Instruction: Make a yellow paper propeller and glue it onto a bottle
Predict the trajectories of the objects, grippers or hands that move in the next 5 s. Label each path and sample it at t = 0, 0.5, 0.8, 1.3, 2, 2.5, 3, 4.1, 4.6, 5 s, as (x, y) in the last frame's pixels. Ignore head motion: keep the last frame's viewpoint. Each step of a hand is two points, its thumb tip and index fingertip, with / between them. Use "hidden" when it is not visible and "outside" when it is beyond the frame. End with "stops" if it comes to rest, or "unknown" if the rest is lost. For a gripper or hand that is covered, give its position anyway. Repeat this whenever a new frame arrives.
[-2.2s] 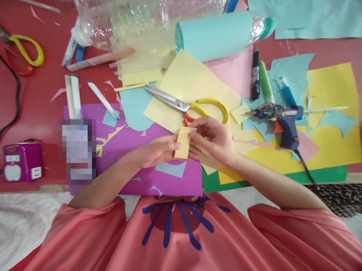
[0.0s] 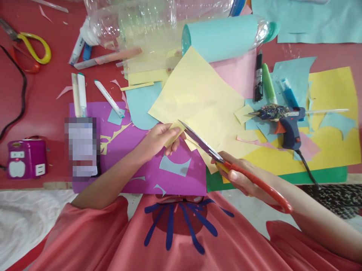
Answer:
scissors with red and yellow handles: (223, 161) (219, 160) (219, 160) (218, 160) (219, 159) (208, 119) (190, 88) stops
pale yellow paper strip: (175, 132) (175, 133) (175, 133) (174, 134) (174, 133) (177, 130) (178, 130) (188, 123) (193, 122) (196, 117)
left hand: (182, 130)/(178, 140) (184, 131)/(180, 143) (185, 131)/(182, 143) (183, 132)/(181, 143) (185, 133)/(182, 145) (186, 128)/(186, 135) (187, 132)/(189, 136) (197, 117)/(193, 109) (192, 115)/(187, 109) (188, 117)/(183, 118)
right hand: (225, 173)/(222, 175) (221, 172)/(223, 176) (220, 171)/(221, 175) (220, 173)/(220, 174) (220, 171)/(215, 170) (207, 132)/(206, 118) (198, 101)/(186, 87) (194, 121)/(196, 125) (199, 115)/(203, 121) (204, 108)/(209, 116)

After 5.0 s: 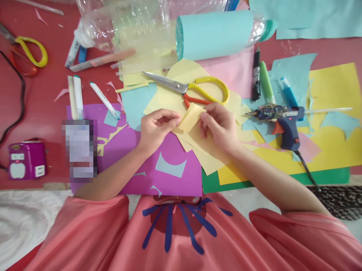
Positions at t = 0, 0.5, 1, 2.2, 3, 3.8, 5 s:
pale yellow paper strip: (191, 118) (190, 118) (191, 117) (177, 118) (183, 117) (174, 109) (175, 110)
dark blue glue gun: (287, 120) (287, 120) (287, 120) (287, 120) (287, 120) (287, 120) (293, 108)
left hand: (183, 119)/(177, 119) (181, 115)/(178, 116) (172, 111)/(168, 127) (173, 110)/(172, 113) (186, 129)/(184, 112) (179, 122)/(179, 106) (178, 123)/(181, 104)
right hand: (198, 110)/(204, 117) (199, 109)/(203, 117) (200, 110)/(203, 118) (187, 139)/(187, 142) (197, 123)/(190, 125) (191, 99)/(184, 84) (293, 125)/(298, 117)

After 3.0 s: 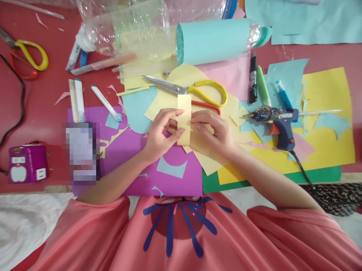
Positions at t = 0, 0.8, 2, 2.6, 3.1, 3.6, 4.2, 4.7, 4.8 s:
pale yellow paper strip: (184, 120) (175, 112) (176, 113) (177, 113) (177, 113) (178, 114) (176, 113) (163, 101) (162, 100)
dark blue glue gun: (282, 121) (282, 121) (288, 110) stops
small pale yellow paper scrap: (239, 117) (239, 117) (239, 117) (239, 118) (240, 113) (239, 117) (231, 118) stops
left hand: (186, 132)/(185, 114) (180, 125)/(180, 108) (179, 126)/(182, 108) (180, 126)/(183, 109) (181, 127)/(183, 109) (181, 126)/(183, 110) (179, 125)/(182, 109) (168, 117)/(166, 97) (167, 116)/(164, 95)
right hand: (197, 125)/(190, 127) (191, 101)/(184, 87) (288, 126)/(293, 119) (233, 129)/(232, 117) (233, 131)/(238, 117) (237, 131)/(240, 116) (216, 145)/(220, 124) (185, 172)/(179, 152) (181, 180)/(176, 161)

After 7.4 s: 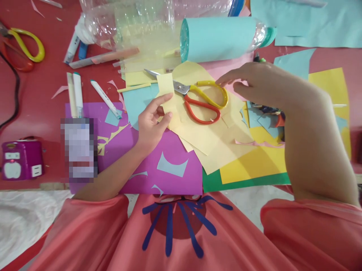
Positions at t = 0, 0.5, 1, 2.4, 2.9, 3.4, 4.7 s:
pale yellow paper strip: (169, 101) (171, 104) (178, 107) (165, 103) (168, 106) (168, 106) (181, 107)
left hand: (173, 114)/(171, 96) (178, 116)/(175, 98) (188, 125)/(186, 114) (175, 117)/(175, 121) (125, 131)/(129, 133) (104, 132)/(106, 120) (175, 112)/(183, 105)
right hand: (237, 85)/(214, 90) (229, 102)/(215, 78) (197, 126)/(181, 106) (220, 118)/(218, 112) (251, 106)/(256, 99) (320, 92)/(339, 89) (205, 117)/(199, 114)

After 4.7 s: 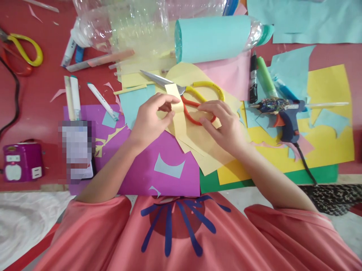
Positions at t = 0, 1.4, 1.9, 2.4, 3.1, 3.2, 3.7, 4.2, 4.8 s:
scissors with red and yellow handles: (184, 90) (186, 90) (239, 134) (260, 150) (232, 136) (231, 133) (231, 131) (231, 131) (212, 121)
pale yellow paper strip: (177, 108) (175, 114) (172, 112) (183, 115) (184, 119) (184, 119) (185, 119) (184, 118) (143, 85)
left hand: (171, 114)/(179, 106) (183, 112)/(173, 109) (177, 115)/(174, 115) (182, 123)/(188, 116) (185, 131)/(193, 116) (187, 131)/(192, 116) (185, 130)/(192, 116) (185, 129)/(191, 114) (154, 98)/(147, 78)
right hand: (201, 118)/(195, 115) (185, 108)/(188, 92) (245, 149)/(236, 143) (245, 157)/(249, 145) (224, 150)/(225, 135) (224, 148)/(224, 132) (221, 146)/(223, 130) (222, 145)/(222, 131) (216, 132)/(209, 119)

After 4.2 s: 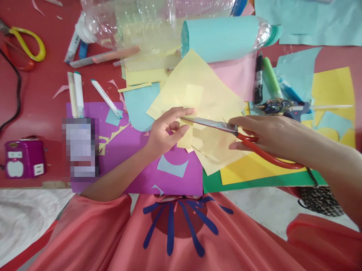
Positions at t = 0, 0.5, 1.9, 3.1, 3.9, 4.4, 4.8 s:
scissors with red and yellow handles: (237, 131) (217, 120) (198, 78) stops
pale yellow paper strip: (189, 117) (149, 82) (194, 120) (185, 110) (194, 126) (196, 126) (195, 123)
black marker: hidden hidden (280, 64) (218, 124) (216, 118) stops
left hand: (191, 128)/(197, 113) (160, 96)/(153, 76) (184, 129)/(200, 121) (185, 123)/(190, 105) (180, 121)/(179, 127) (176, 117)/(183, 104) (196, 139)/(195, 137)
right hand: (228, 145)/(226, 131) (220, 132)/(213, 118) (273, 62)/(261, 59) (202, 118)/(200, 119) (199, 122)/(205, 120) (199, 120)/(205, 118) (200, 119)/(204, 117)

